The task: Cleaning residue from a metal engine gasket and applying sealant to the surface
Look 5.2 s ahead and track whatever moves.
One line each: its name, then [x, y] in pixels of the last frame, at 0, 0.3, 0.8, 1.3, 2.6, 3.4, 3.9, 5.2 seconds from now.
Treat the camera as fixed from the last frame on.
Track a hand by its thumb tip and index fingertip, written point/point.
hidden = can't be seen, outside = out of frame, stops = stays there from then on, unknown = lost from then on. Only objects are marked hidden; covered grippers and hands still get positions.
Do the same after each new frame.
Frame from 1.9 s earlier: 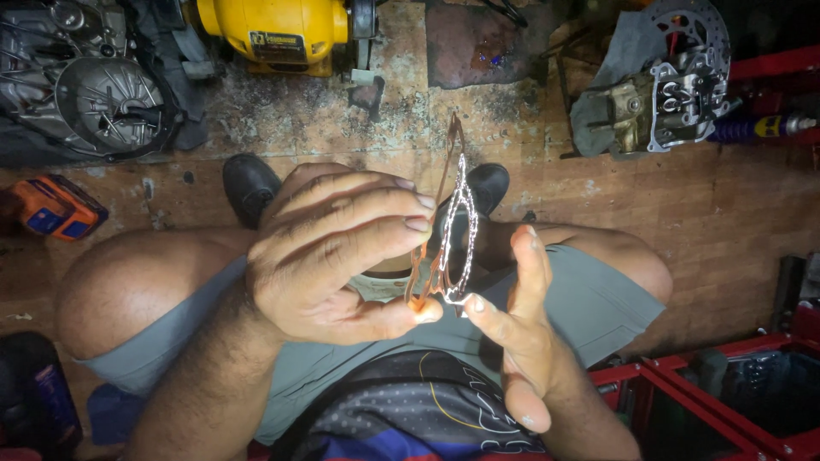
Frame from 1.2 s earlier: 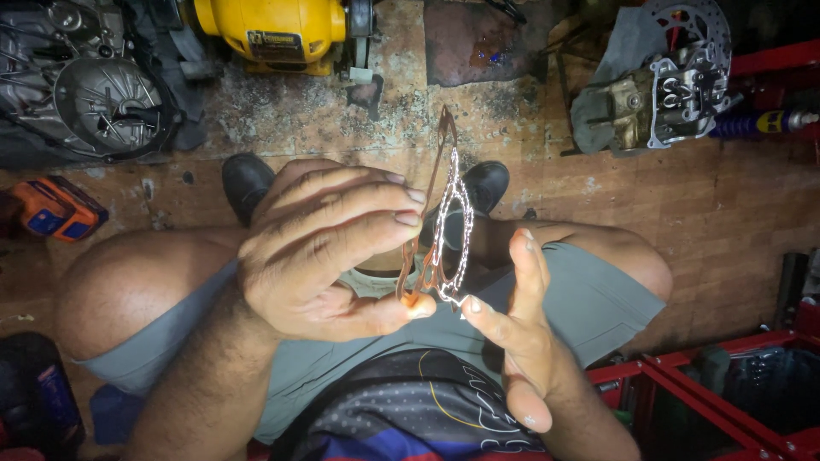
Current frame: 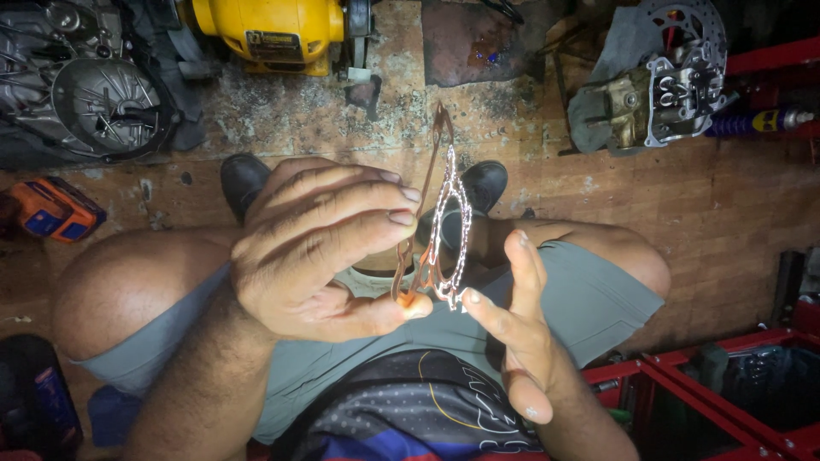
copper engine gasket: [439, 218] [440, 217] [440, 220] [437, 226] [458, 226] [442, 213] [477, 254] [451, 252]
left hand: [430, 290]/[400, 221] [429, 297]/[402, 221] [431, 300]/[405, 225] [428, 296]/[398, 223] [440, 221]/[397, 124] [460, 283]/[416, 182] [465, 335]/[438, 202] [457, 330]/[437, 193]
right hand: [546, 418]/[471, 297] [545, 414]/[476, 293] [538, 417]/[466, 296] [550, 237]/[550, 214] [482, 251]/[525, 141] [471, 273]/[519, 151] [555, 346]/[498, 207] [518, 339]/[488, 206]

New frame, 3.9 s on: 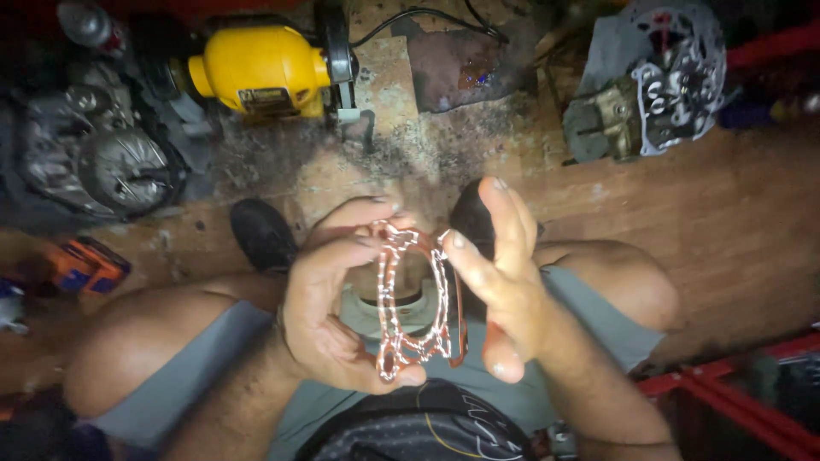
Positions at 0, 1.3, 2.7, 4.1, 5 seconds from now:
copper engine gasket: [418, 295] [399, 292] [387, 296] [389, 296] [375, 296]
left hand: [413, 376]/[372, 248] [416, 368]/[375, 238] [400, 373]/[361, 242] [403, 374]/[364, 240] [380, 375]/[349, 235]
right hand: [518, 379]/[453, 240] [491, 369]/[449, 237] [479, 360]/[443, 233] [486, 350]/[454, 224] [477, 349]/[438, 228]

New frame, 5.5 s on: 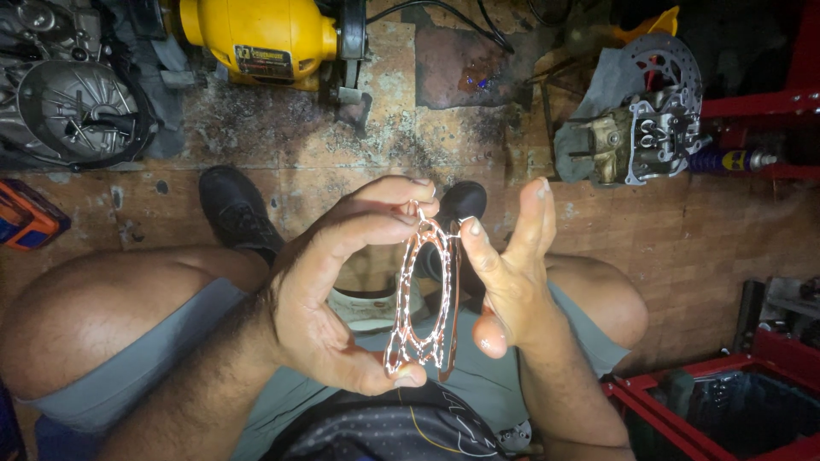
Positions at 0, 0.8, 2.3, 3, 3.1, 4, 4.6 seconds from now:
left hand: [415, 374]/[405, 227] [407, 373]/[398, 224] [408, 394]/[408, 241] [406, 393]/[404, 234] [403, 392]/[404, 236] [396, 389]/[391, 229] [392, 381]/[384, 225]
right hand: [494, 355]/[474, 228] [493, 371]/[463, 244] [500, 353]/[470, 231] [500, 347]/[481, 224] [501, 348]/[477, 225] [498, 349]/[477, 229] [497, 360]/[477, 239]

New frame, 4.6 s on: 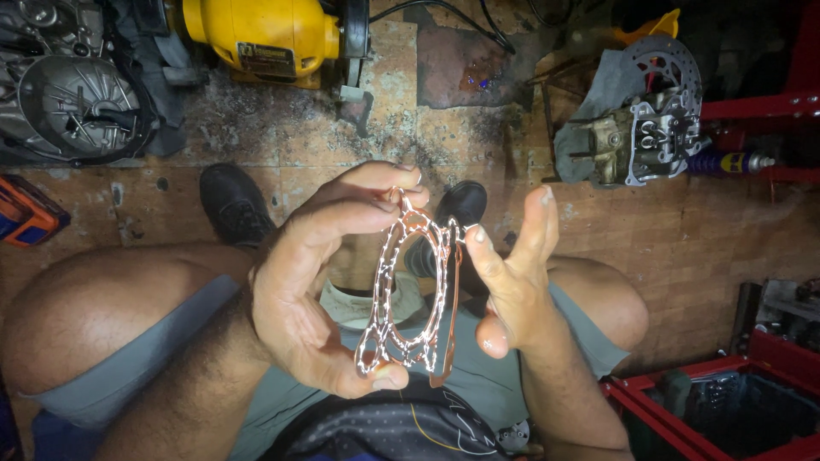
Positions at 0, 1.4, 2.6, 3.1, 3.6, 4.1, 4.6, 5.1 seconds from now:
right hand: [496, 355]/[477, 235] [538, 367]/[471, 250] [554, 366]/[487, 255] [538, 363]/[474, 248] [536, 358]/[478, 243] [536, 362]/[477, 243] [540, 368]/[478, 250] [548, 400]/[479, 272]

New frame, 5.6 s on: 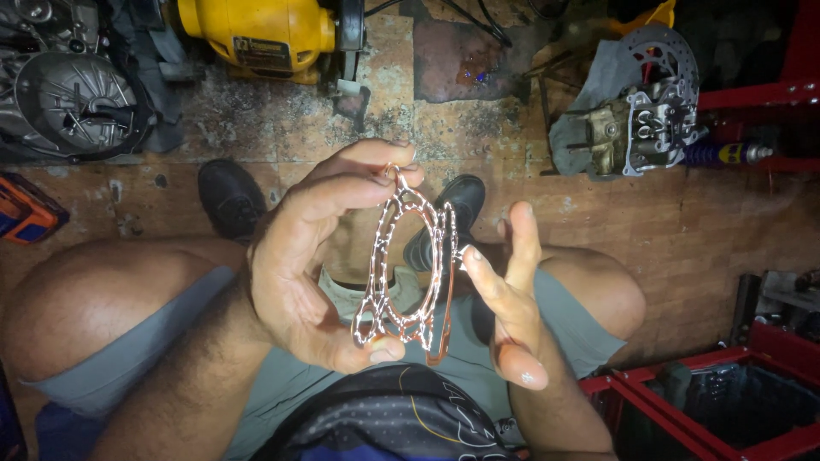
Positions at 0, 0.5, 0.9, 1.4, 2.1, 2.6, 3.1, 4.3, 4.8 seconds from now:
copper engine gasket: [409, 261] [409, 260] [407, 257] [407, 253] [407, 249] [406, 246] [407, 243] stops
left hand: [390, 343]/[382, 192] [389, 342]/[382, 192] [387, 340]/[381, 191] [388, 335]/[380, 184] [389, 326]/[377, 176] [392, 320]/[378, 174] [392, 316]/[379, 172] [398, 312]/[384, 166] [402, 312]/[386, 168]
right hand: [536, 377]/[472, 256] [535, 390]/[465, 268] [544, 399]/[470, 271] [530, 413]/[465, 281] [526, 423]/[457, 292] [528, 426]/[453, 294] [530, 422]/[464, 294] [528, 437]/[458, 306] [518, 435]/[459, 304]

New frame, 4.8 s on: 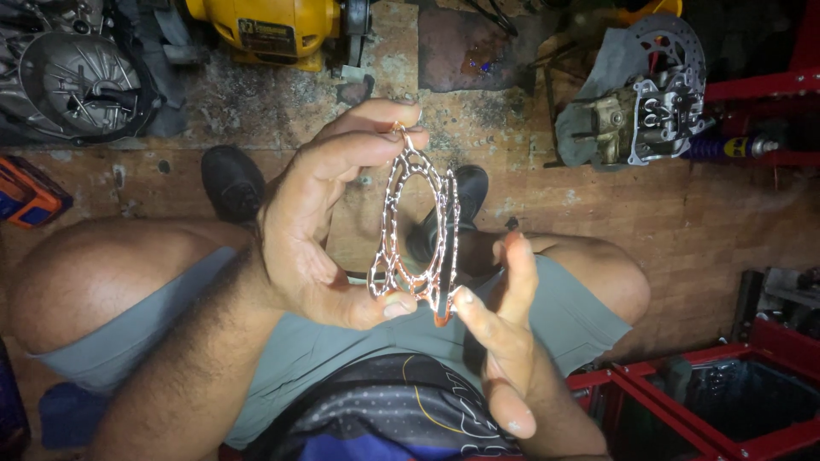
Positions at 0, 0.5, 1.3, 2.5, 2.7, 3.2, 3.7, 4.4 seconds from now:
copper engine gasket: [416, 225] [417, 223] [419, 229] [411, 236] [384, 218] [371, 154] [343, 105] [325, 34]
left hand: [406, 297]/[392, 150] [409, 290]/[390, 147] [402, 297]/[397, 154] [386, 288]/[375, 143] [317, 249]/[326, 91] [320, 146]/[313, 70] [290, 88]/[277, 82] [346, 56]/outside
right hand: [520, 424]/[462, 293] [514, 436]/[463, 303] [498, 445]/[455, 306] [611, 304]/[602, 182] [619, 261]/[555, 153] [617, 241]/[524, 174] [603, 238]/[513, 175] unknown

